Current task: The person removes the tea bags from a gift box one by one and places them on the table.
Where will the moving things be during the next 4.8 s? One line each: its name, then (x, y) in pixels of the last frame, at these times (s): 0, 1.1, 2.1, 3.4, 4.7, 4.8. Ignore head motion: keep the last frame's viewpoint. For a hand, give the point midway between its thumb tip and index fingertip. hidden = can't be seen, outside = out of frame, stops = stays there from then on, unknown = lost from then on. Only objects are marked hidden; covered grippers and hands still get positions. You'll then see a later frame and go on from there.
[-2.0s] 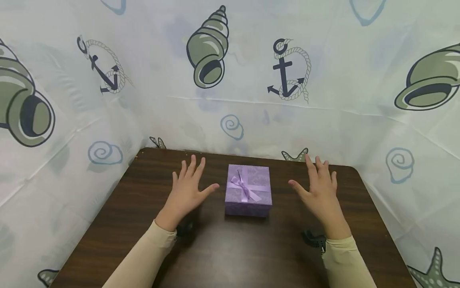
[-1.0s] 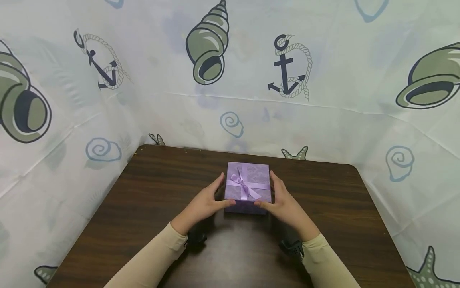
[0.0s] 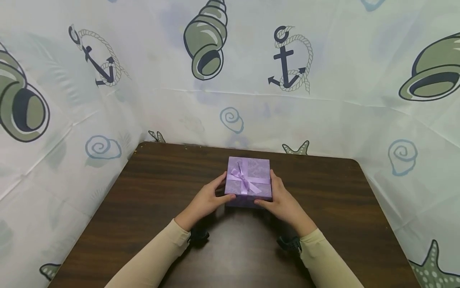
purple gift box lid with ribbon bow: (249, 178) (250, 174) (249, 168) (203, 162) (193, 170) (193, 170)
left hand: (226, 184) (226, 181) (222, 176) (170, 172) (166, 176) (167, 176)
right hand: (257, 185) (258, 182) (257, 178) (212, 174) (199, 186) (200, 186)

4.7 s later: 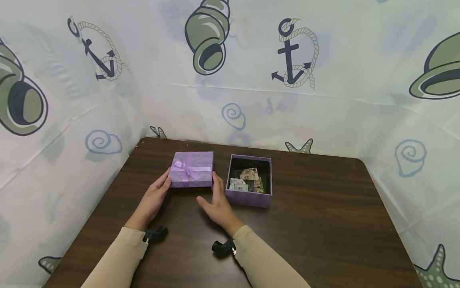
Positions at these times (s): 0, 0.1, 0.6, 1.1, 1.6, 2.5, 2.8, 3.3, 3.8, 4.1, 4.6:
left hand: (166, 172) (167, 172) (166, 174) (163, 173) (162, 168) (203, 149) (217, 150) (235, 164) (236, 171) stops
right hand: (200, 184) (200, 184) (198, 185) (194, 188) (194, 182) (240, 150) (246, 150) (248, 155) (239, 163) (235, 171) (235, 176)

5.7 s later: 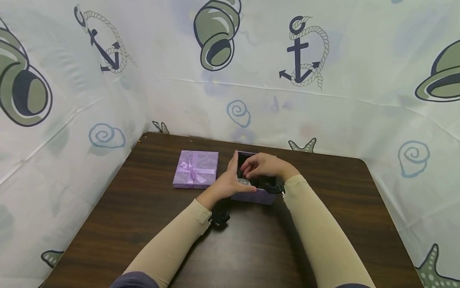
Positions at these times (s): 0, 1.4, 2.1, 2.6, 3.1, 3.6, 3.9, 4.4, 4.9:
white and black tea bag: (244, 182) (250, 168) (262, 152) (285, 167) (297, 173) stops
right hand: (238, 175) (247, 155) (261, 156) (286, 168) (297, 173) (292, 174) (288, 177) (287, 177) (283, 178)

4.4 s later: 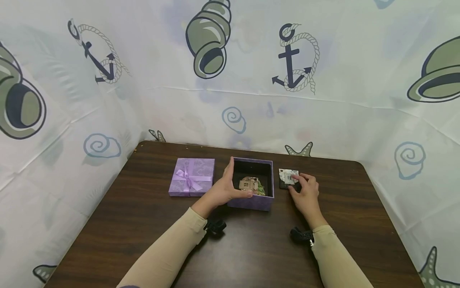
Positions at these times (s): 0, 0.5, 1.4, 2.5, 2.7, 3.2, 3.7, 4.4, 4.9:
right hand: (283, 182) (280, 183) (283, 182) (255, 166) (250, 165) (239, 168) (237, 171) (235, 172) (234, 175)

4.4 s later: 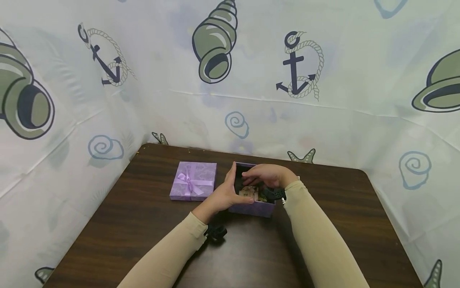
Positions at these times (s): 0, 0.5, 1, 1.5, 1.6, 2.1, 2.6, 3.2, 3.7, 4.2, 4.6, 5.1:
beige and black tea bag: (249, 191) (249, 192) (249, 191) (249, 189) (250, 188) (249, 187) (251, 181) (253, 174) (264, 172) (288, 179) (307, 182) (317, 188)
right hand: (237, 176) (236, 180) (235, 185) (239, 179) (239, 178) (240, 179) (242, 170) (245, 169) (259, 168) (284, 174) (305, 178) (314, 186)

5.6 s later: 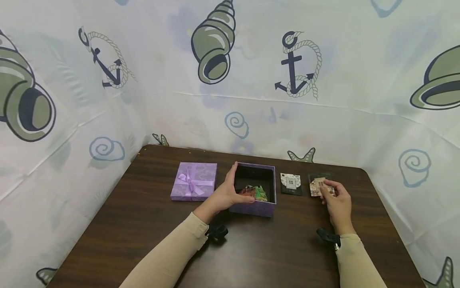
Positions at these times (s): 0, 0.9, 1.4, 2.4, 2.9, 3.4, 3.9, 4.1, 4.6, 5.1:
right hand: (316, 184) (312, 186) (311, 190) (313, 187) (322, 186) (324, 182) (317, 178) (307, 175) (272, 166) (246, 160)

